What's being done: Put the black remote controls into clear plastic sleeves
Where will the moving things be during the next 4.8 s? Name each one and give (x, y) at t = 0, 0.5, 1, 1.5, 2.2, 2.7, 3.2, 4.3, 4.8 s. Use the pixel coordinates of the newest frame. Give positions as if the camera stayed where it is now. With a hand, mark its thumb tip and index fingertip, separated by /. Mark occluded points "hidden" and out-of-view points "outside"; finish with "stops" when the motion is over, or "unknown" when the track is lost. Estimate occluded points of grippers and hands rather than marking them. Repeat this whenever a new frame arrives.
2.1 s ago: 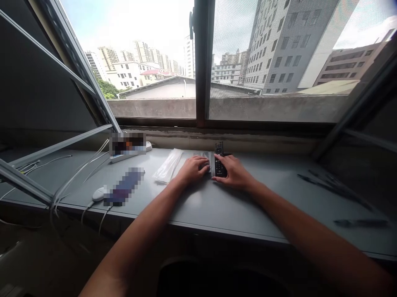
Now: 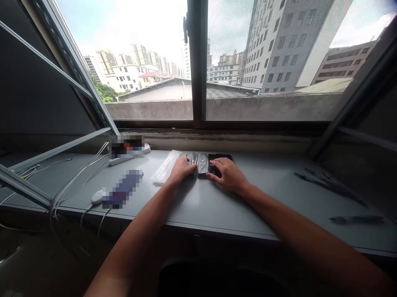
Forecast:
black remote control: (193, 163) (199, 157) (203, 160) (202, 167) (205, 171) (209, 176) (214, 181) (222, 172) (219, 181)
clear plastic sleeve: (193, 162) (197, 154) (202, 159) (201, 167) (203, 167) (203, 165) (202, 161) (184, 153) (196, 156)
left hand: (196, 165)/(191, 160) (196, 153)/(197, 153) (205, 158)/(202, 158) (191, 147)/(193, 154) (197, 150)/(201, 157) (200, 152)/(202, 161) (200, 151)/(204, 161) (180, 146)/(183, 148) (203, 157)/(207, 159)
right hand: (208, 174)/(209, 162) (209, 166)/(209, 157) (205, 173)/(202, 176) (204, 183)/(203, 186) (204, 183)/(203, 184) (204, 179)/(204, 180) (204, 177)/(205, 179) (212, 163)/(211, 170) (209, 177)/(200, 177)

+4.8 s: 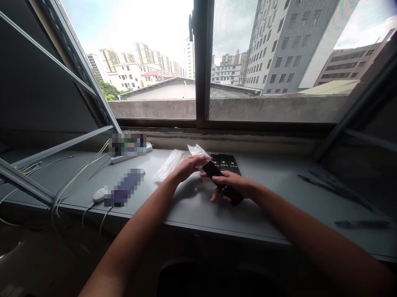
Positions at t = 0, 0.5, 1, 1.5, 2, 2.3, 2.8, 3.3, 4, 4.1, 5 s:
black remote control: (222, 181) (222, 195) (221, 188) (218, 188) (220, 189) (220, 186) (221, 180) (220, 167) (227, 161) stops
clear plastic sleeve: (200, 156) (196, 168) (203, 160) (207, 159) (176, 158) (170, 166) (172, 162) (171, 166) stops
left hand: (205, 157)/(209, 159) (191, 146)/(199, 150) (201, 155)/(202, 155) (202, 158)/(200, 154) (177, 154)/(176, 146) (175, 154)/(166, 151) (183, 158)/(178, 152) (212, 149)/(212, 150) (203, 153)/(206, 155) (205, 154)/(207, 156) (209, 159)/(212, 159)
right hand: (212, 177)/(202, 177) (215, 202)/(200, 200) (212, 189)/(200, 188) (209, 189)/(197, 184) (211, 191)/(199, 186) (211, 183)/(200, 183) (217, 166)/(205, 175) (223, 159)/(211, 165) (229, 154)/(220, 156) stops

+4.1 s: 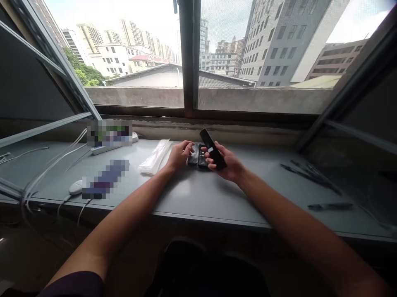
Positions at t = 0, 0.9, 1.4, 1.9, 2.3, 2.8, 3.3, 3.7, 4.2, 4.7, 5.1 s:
black remote control: (212, 149) (211, 150) (204, 149) (206, 160) (203, 147) (212, 148) (208, 151) (205, 149) (215, 154) (234, 146) (230, 157)
left hand: (192, 144)/(195, 146) (195, 149)/(199, 150) (194, 147)/(196, 149) (193, 148)/(195, 151) (193, 148)/(196, 147) (193, 149)/(196, 147) (193, 149)/(196, 148) (192, 149)/(194, 151) (193, 150)/(195, 151) (197, 152)/(198, 152) (208, 164)/(208, 155)
right hand: (214, 144)/(206, 146) (214, 146)/(205, 148) (203, 157)/(201, 149) (203, 160)/(199, 156) (204, 154)/(204, 148) (215, 141)/(206, 146) (212, 146)/(204, 151) (206, 157)/(204, 149) (205, 153)/(208, 148) (231, 145)/(233, 138) (227, 150)/(231, 155)

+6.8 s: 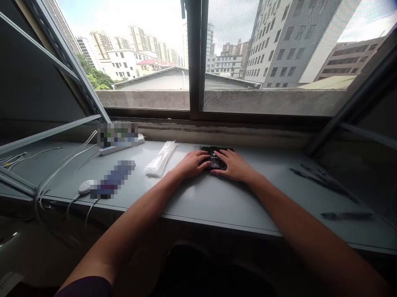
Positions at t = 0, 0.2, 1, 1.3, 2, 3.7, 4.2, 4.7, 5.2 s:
black remote control: hidden hidden (196, 156) (190, 156) (193, 148) (205, 163) (208, 168) (211, 171) (217, 181)
clear plastic sleeve: hidden hidden (196, 155) (190, 155) (193, 145) (204, 162) (205, 160) (202, 152) (201, 151)
left hand: (210, 163)/(211, 158) (210, 163)/(211, 157) (198, 156)/(198, 149) (194, 157)/(191, 150) (193, 143)/(198, 144) (196, 141)/(197, 145) (198, 143)/(198, 149) (198, 142)/(202, 150) (204, 148)/(205, 157)
right hand: (212, 171)/(216, 152) (212, 170)/(214, 154) (211, 170)/(214, 154) (211, 168)/(215, 153) (210, 158)/(207, 150) (201, 170)/(202, 172) (201, 168)/(205, 169) stops

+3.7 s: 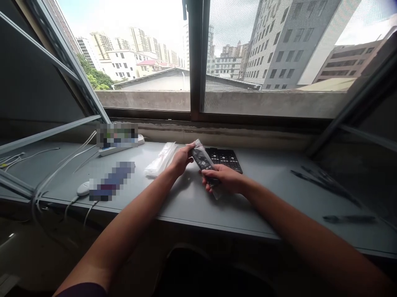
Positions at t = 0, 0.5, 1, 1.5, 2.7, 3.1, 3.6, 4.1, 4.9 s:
black remote control: (205, 165) (209, 170) (212, 172) (217, 183) (220, 183) (223, 191) (222, 183) (221, 185) (219, 179)
clear plastic sleeve: (205, 164) (206, 161) (203, 154) (202, 153) (195, 153) (193, 168) (180, 148) (161, 159) (165, 159)
left hand: (197, 143)/(198, 146) (199, 144)/(199, 151) (199, 143)/(202, 152) (205, 149)/(205, 159) (197, 145)/(202, 149) (184, 141)/(193, 144) (186, 146)/(183, 145) (172, 150)/(160, 143) (180, 153)/(174, 147)
right hand: (202, 172)/(202, 174) (202, 170)/(205, 171) (203, 168)/(204, 170) (203, 169)/(204, 169) (204, 178)/(195, 175) (209, 195)/(193, 191) (207, 181)/(196, 179) (206, 183)/(197, 181) (210, 159)/(201, 171)

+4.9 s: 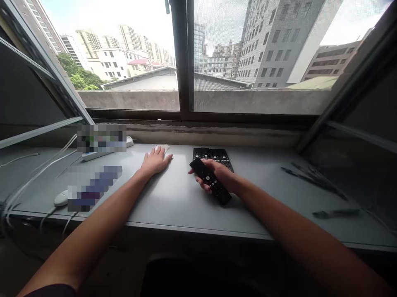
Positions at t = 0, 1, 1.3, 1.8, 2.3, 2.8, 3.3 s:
black remote control: (210, 181) (209, 157) (208, 154) (204, 160) (193, 156) (189, 162) (189, 162)
left hand: (171, 154)/(166, 148) (186, 144)/(189, 148) (187, 146)/(189, 149) (185, 144)/(190, 149) (193, 148)/(192, 154) (187, 154)/(185, 149) (192, 159)/(193, 151)
right hand: (200, 160)/(191, 173) (212, 150)/(203, 153) (208, 151)/(205, 152) (198, 163)/(199, 156) (200, 159)/(197, 158) (202, 174)/(200, 160) (198, 174)/(196, 158)

